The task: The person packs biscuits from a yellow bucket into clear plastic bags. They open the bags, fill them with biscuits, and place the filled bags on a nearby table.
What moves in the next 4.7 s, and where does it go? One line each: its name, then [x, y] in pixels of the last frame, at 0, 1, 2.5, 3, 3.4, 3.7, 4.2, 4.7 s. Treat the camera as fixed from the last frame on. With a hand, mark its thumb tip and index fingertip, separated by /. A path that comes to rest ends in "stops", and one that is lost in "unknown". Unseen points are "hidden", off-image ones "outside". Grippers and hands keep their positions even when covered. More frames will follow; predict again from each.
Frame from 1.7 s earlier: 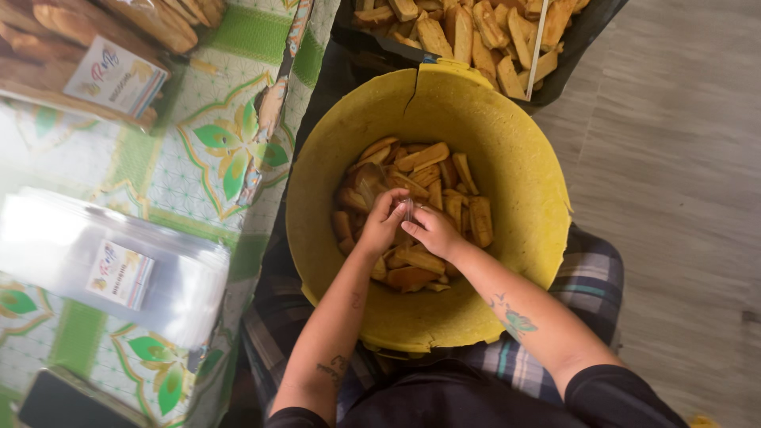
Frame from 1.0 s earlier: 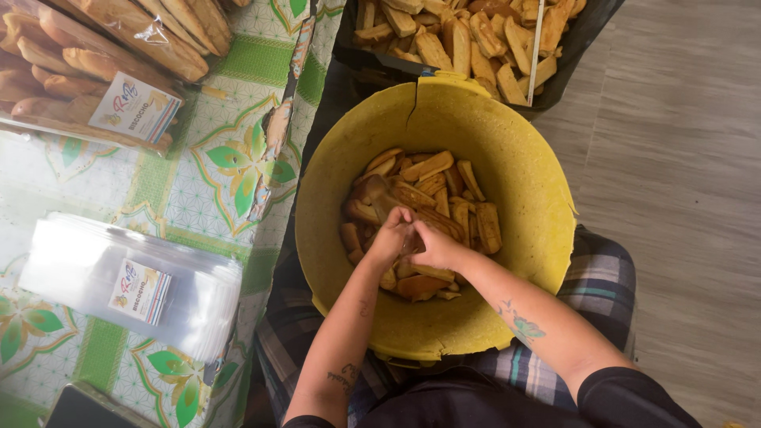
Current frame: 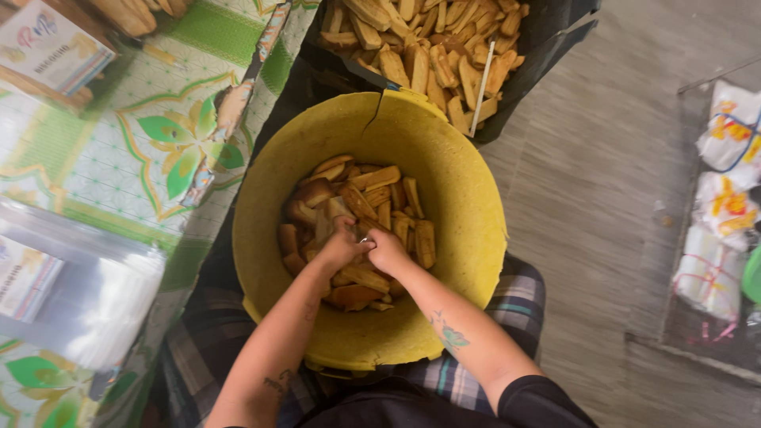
clear plastic bag with label: [342, 227] [347, 225] [421, 255] [437, 277] [448, 292] [440, 274] [454, 271] [399, 185]
left hand: [374, 244]/[353, 221] [351, 243]/[353, 223] [434, 322]/[482, 281] [356, 276]/[371, 197] [340, 297]/[387, 219] [341, 281]/[361, 204] [359, 301]/[376, 202] [304, 217]/[293, 149]
right hand: [370, 245]/[368, 241] [365, 230]/[367, 243] [370, 233]/[369, 230] [362, 258]/[357, 242] [357, 292]/[347, 286] [366, 308]/[362, 228] [359, 271]/[361, 227] [485, 210]/[461, 192]

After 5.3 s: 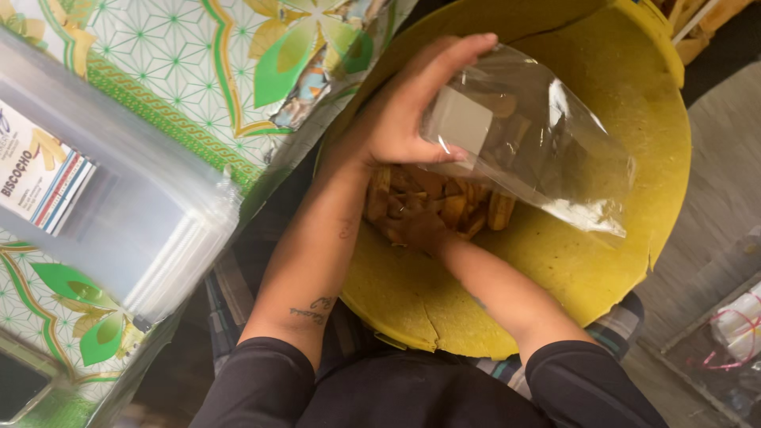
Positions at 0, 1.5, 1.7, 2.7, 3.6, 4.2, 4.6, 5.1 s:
clear plastic bag with label: [529, 137] [475, 111] [485, 107] [482, 108] [482, 82] [518, 87] [537, 88] [544, 82]
left hand: [459, 158]/[471, 45] [465, 144]/[458, 18] [470, 135]/[455, 21] [471, 135]/[460, 20] [473, 119]/[444, 8] [474, 118]/[464, 1] [478, 114]/outside [485, 113]/outside
right hand: [398, 243]/[375, 215] [460, 207]/[456, 175] [448, 195]/[444, 162] [451, 199]/[476, 150] [441, 196]/[456, 154] [409, 196]/[420, 160] [409, 205]/[413, 164] [408, 207]/[412, 163]

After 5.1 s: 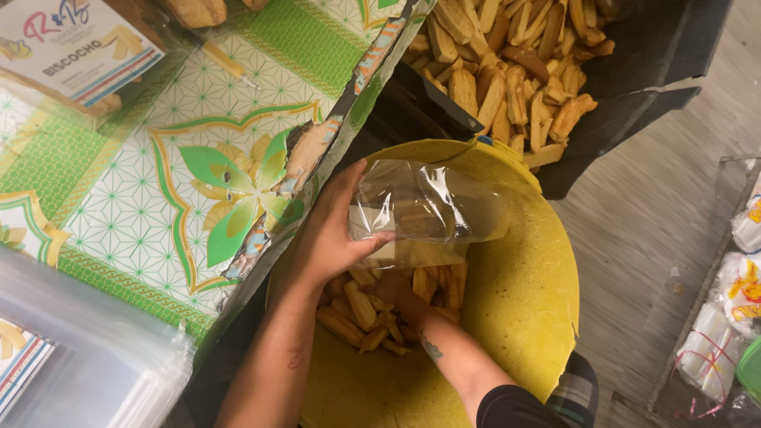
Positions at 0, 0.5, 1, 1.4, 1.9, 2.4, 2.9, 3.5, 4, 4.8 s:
clear plastic bag with label: [426, 212] [421, 217] [418, 218] [406, 233] [421, 280] [451, 322] [505, 348] [494, 245] [478, 201] [462, 208]
stack of golden biscuits: hidden hidden [322, 357] [408, 350] [562, 336] [494, 346] [444, 333] [427, 240] [420, 194] [420, 197]
left hand: [389, 240]/[360, 164] [386, 244]/[358, 165] [389, 247]/[361, 167] [382, 242]/[362, 170] [336, 240]/[342, 196] [354, 273]/[370, 239] [360, 327]/[395, 248] [347, 261]/[360, 194] [318, 212]/[353, 177] [314, 204]/[356, 176]
right hand: [366, 307]/[361, 264] [358, 324]/[354, 272] [303, 362]/[302, 297] [410, 369]/[388, 303] [578, 385]/[542, 289] [513, 386]/[496, 313] outside/[468, 338] [682, 242]/[701, 204] [410, 291]/[415, 272] [395, 319]/[414, 295]

